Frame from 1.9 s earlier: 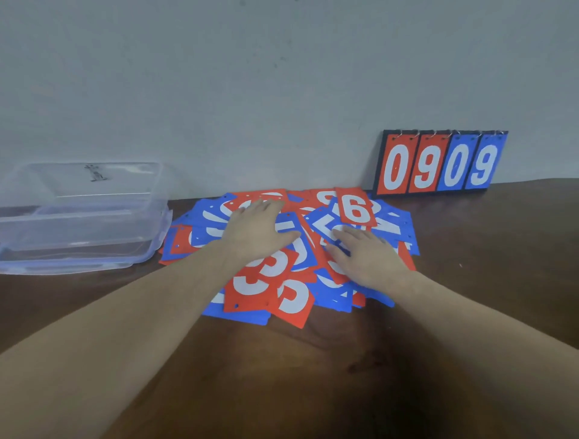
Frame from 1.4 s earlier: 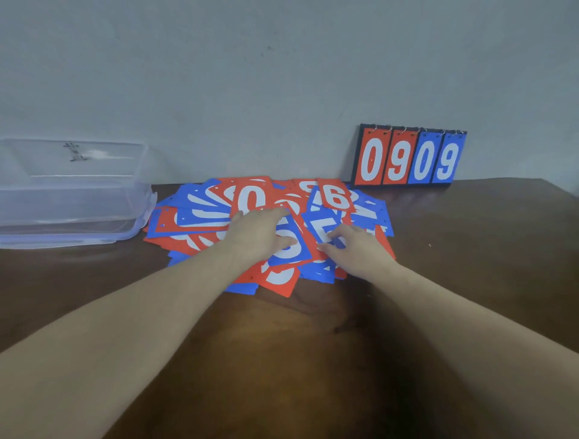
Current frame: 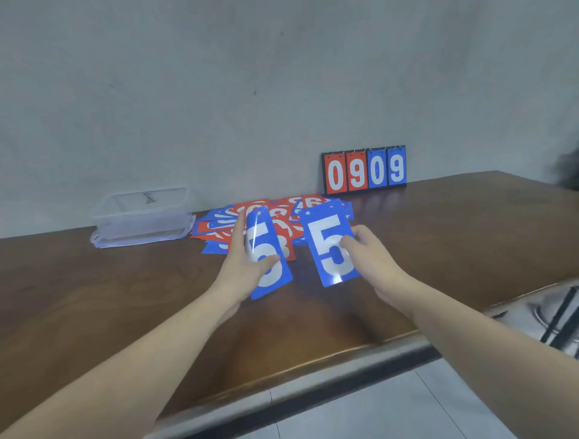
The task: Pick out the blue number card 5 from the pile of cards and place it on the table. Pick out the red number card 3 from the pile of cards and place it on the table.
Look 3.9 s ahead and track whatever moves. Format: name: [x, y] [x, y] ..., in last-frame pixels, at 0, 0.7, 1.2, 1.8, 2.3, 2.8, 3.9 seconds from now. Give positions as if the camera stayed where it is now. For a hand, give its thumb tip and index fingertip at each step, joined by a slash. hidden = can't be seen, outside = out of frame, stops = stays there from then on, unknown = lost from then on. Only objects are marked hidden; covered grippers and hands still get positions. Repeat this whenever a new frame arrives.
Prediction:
blue number card 5: [266, 253] [346, 258] [379, 257] [380, 252] stops
blue number card 5: [332, 246] [381, 254] [384, 261] [384, 255] [380, 258] hidden hidden
left hand: [280, 256]/[242, 210] [346, 252]/[318, 219] [380, 256]/[349, 227] [335, 249]/[333, 240] [323, 238]/[319, 228] [276, 232]/[263, 218] [290, 242]/[283, 227]
right hand: [340, 236]/[341, 235] [382, 254]/[378, 246] [388, 248]/[385, 247] [387, 248]/[388, 242] [366, 233]/[364, 223] [302, 230]/[303, 219] [298, 219]/[306, 207]

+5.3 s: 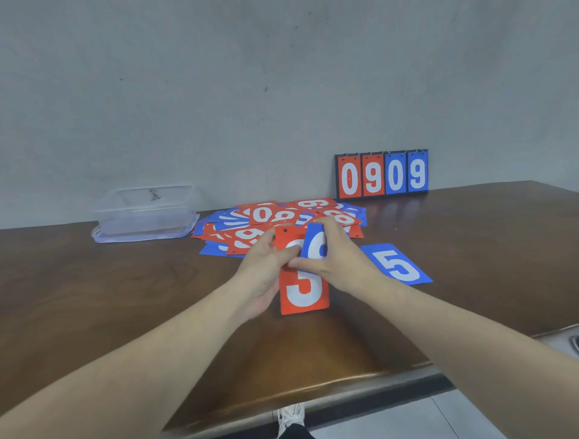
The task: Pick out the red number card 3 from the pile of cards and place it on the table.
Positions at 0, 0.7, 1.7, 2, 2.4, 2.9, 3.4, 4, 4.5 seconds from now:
blue number card 5: [395, 264] [395, 264] [395, 264] [395, 264] [395, 264] [395, 264] [347, 273] [327, 283] [259, 300]
blue number card 5: [316, 244] [318, 268] [274, 257] [291, 255] [338, 243] [388, 272] [347, 290] [311, 293] [248, 311]
red number card 3: [302, 274] [268, 285] [204, 298] [218, 302] [271, 289] [321, 281] [294, 280] [161, 326] [124, 367]
left hand: [304, 246]/[297, 231] [254, 251]/[257, 240] [185, 286]/[175, 250] [203, 286]/[192, 254] [260, 270]/[253, 241] [314, 258]/[304, 236] [286, 258]/[279, 235] [147, 305]/[157, 277] [110, 344]/[134, 320]
right hand: [287, 260]/[309, 225] [310, 240]/[314, 245] [286, 263]/[297, 230] [313, 250]/[318, 242] [361, 243]/[360, 235] [406, 272]/[406, 257] [334, 294]/[336, 283] [267, 290]/[275, 276] [211, 306]/[211, 290]

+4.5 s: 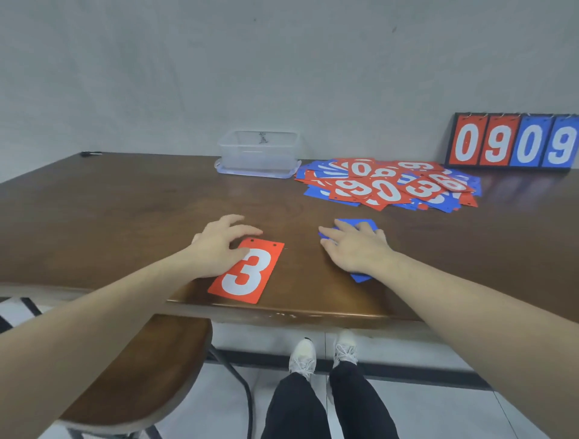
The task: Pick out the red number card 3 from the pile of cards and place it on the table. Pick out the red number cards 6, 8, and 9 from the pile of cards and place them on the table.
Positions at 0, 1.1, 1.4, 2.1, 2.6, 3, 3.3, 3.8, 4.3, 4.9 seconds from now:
blue number card 5: [362, 243] [350, 234] stops
blue number card 5: [353, 249] [342, 237] stops
red number card 3: [247, 270] [235, 278] stops
red number card 3: [422, 188] [422, 188] [422, 188] [422, 188] [422, 191] [400, 195] [399, 170] [371, 196] [359, 206] [258, 251]
red number card 9: [353, 188] [353, 188] [353, 188] [353, 188] [361, 183] [353, 186] [343, 183] [307, 215] [291, 224] [209, 218]
left hand: [246, 247]/[262, 234] [263, 241]/[273, 232] [312, 209]/[318, 201] [374, 193]/[365, 177] [373, 186]/[370, 168] [361, 197]/[359, 172] [336, 188]/[350, 167] [291, 215]/[315, 173] [269, 214]/[292, 186] [191, 214]/[199, 175]
right hand: [323, 236]/[320, 225] [344, 209]/[351, 195] [370, 200]/[372, 189] [413, 191]/[425, 187] [411, 198]/[416, 193] [423, 199]/[411, 201] [425, 189]/[407, 178] [384, 213]/[392, 195] [378, 209]/[376, 209] [270, 255]/[285, 219]

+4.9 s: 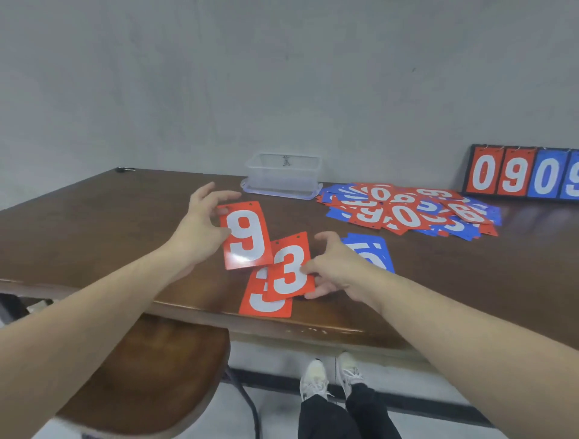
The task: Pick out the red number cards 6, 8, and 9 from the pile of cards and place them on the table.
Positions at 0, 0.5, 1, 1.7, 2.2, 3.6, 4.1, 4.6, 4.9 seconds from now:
red number card 3: [289, 268] [271, 285] stops
red number card 9: [245, 234] [265, 250] [431, 263] outside outside hidden hidden hidden hidden
red number card 0: [406, 215] [406, 215] [406, 215] [406, 215] [406, 215] [406, 215] [417, 224] [425, 226] [429, 225]
left hand: [229, 230]/[240, 196] [247, 243]/[262, 210] [369, 249]/[389, 237] [575, 286]/outside outside [390, 202]/[389, 196] [403, 204]/[397, 194] [405, 213]/[403, 198] [410, 213]/[406, 201]
right hand: [301, 272]/[313, 239] [289, 231]/[292, 238] [438, 253]/[432, 235] outside outside [417, 215]/[420, 203] [418, 226]/[415, 215] [424, 230]/[420, 211] [430, 227]/[429, 205]

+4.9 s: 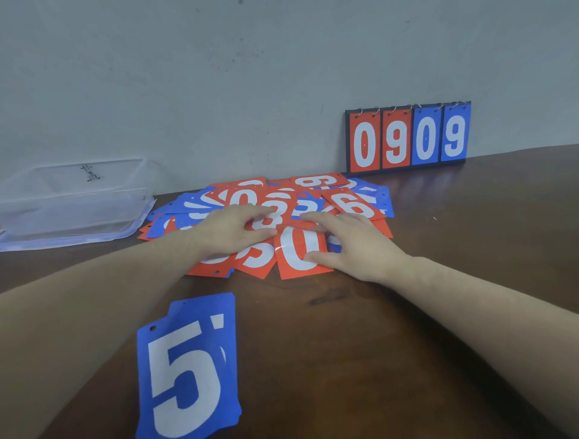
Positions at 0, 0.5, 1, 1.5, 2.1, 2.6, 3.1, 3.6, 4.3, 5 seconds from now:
red number card 0: [301, 249] [332, 222] [356, 205] [364, 236] [138, 343] outside outside outside outside hidden
red number card 8: [271, 212] [270, 213] [281, 199] [270, 219] outside outside hidden outside [262, 430] outside
left hand: [277, 229]/[274, 207] [278, 233]/[272, 205] [268, 218]/[280, 184] [258, 218]/[243, 199] outside unknown
right hand: [305, 250]/[300, 213] [337, 231]/[350, 179] [358, 213]/[378, 177] [382, 227]/[371, 220] [156, 355]/[181, 244] outside outside outside [276, 345]/[268, 324] outside

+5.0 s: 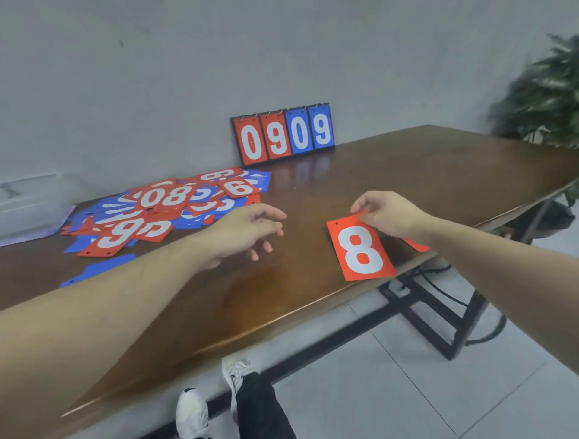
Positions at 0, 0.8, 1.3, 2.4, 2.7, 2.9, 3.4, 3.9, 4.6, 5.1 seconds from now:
red number card 8: [360, 248] [372, 252] stops
red number card 8: [176, 196] [176, 196] [176, 196] [177, 191] [177, 189] [174, 187] [201, 192] [230, 219] [246, 225] [338, 228]
red number card 6: [238, 188] [238, 188] [238, 188] [238, 193] [233, 186] [239, 184] [278, 201] [308, 247] [279, 278] [279, 278]
left hand: [278, 222]/[285, 216] [244, 210]/[250, 206] [176, 208]/[179, 203] unknown
right hand: [367, 217]/[353, 215] [298, 220]/[290, 215] [233, 204]/[229, 199] [225, 197]/[233, 176] [226, 196]/[226, 168] [235, 185]/[237, 157] [280, 189]/[279, 183] [313, 234]/[318, 232] [288, 258]/[301, 253] [398, 217]/[396, 201]

